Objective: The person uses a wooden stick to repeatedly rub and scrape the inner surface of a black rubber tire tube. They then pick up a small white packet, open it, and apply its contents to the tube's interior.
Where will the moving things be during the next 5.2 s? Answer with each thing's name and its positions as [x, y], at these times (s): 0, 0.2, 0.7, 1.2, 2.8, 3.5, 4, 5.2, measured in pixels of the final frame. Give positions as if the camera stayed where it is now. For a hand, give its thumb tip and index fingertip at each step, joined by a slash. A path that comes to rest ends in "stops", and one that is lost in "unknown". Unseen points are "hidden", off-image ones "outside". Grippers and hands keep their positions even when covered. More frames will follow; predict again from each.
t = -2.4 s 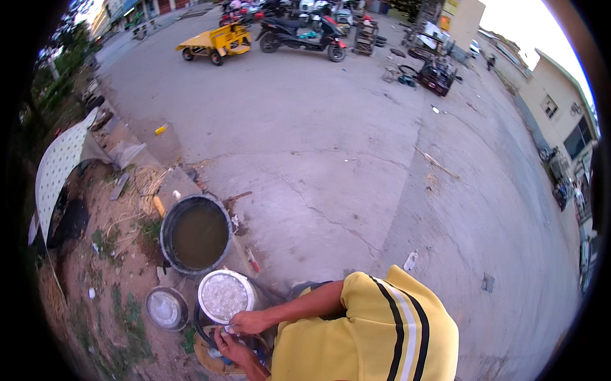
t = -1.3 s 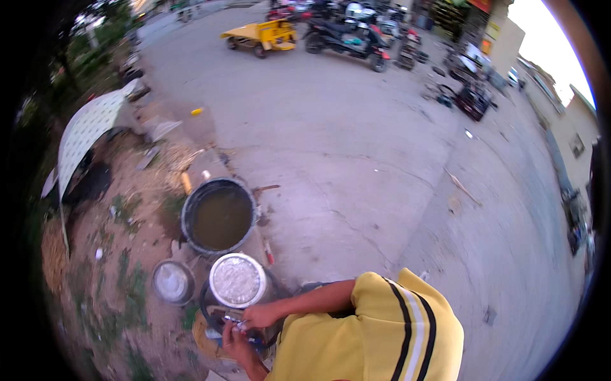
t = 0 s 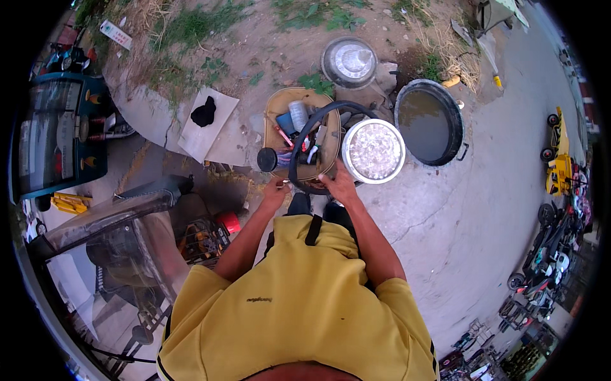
small white sheet of tire patches: [320, 135] [320, 135] [320, 135] [322, 134] [329, 174] [323, 178] [330, 177] [344, 187]
left hand: [289, 187]/[283, 179] [290, 187]/[285, 179] [325, 163]/[322, 157] [324, 150]/[316, 137] [329, 182]/[330, 173] [323, 181]/[325, 173] [326, 181]/[327, 180] [339, 186]/[336, 174]
right hand: [321, 175]/[334, 160] [332, 187]/[337, 180] [352, 204]/[354, 197] [372, 239]/[375, 235] [340, 175]/[337, 171] [328, 182]/[333, 164] [334, 179]/[339, 164] [341, 177]/[346, 162]

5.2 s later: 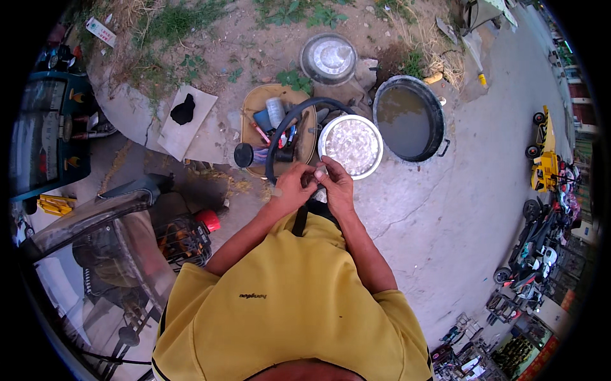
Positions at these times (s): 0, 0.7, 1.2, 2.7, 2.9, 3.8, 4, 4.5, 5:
black rubber inner tube: [305, 136] [305, 136] [305, 136] [308, 143] [309, 144] [380, 174] [418, 207] [459, 236] [490, 263]
small white sheet of tire patches: [319, 183] [311, 182] [311, 189] [295, 142] [295, 142] [295, 142] [295, 142] hidden hidden
left hand: [314, 182]/[312, 170] [304, 174]/[302, 171] [304, 180]/[301, 180] [285, 145]/[275, 128] [287, 131]/[278, 123] [396, 144]/[399, 141] [447, 184]/[448, 177] [499, 216]/[499, 211] [512, 262]/[513, 261]
right hand: [317, 173]/[322, 158] [319, 178]/[317, 165] [312, 171]/[311, 175] [371, 215]/[373, 212] [355, 284]/[355, 282] [354, 295]/[356, 292] [339, 306]/[341, 304] [341, 299]/[341, 297] [353, 301]/[353, 301]

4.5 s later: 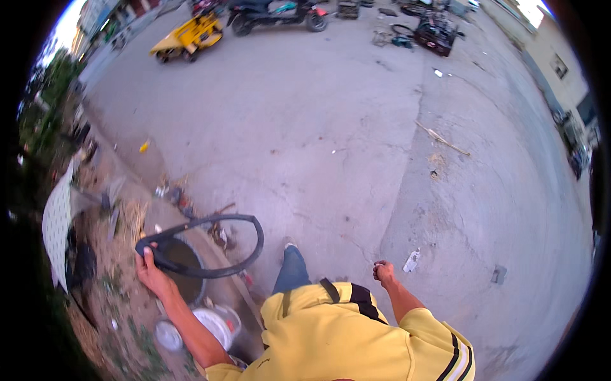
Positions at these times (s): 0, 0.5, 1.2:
black rubber inner tube: [202, 246] [227, 149] [290, 54]
left hand: [146, 247]/[146, 240] [202, 118]/[204, 114] [259, 26]/[259, 26]
right hand: [376, 266]/[375, 264] [375, 251]/[374, 252] [400, 166]/[398, 167]

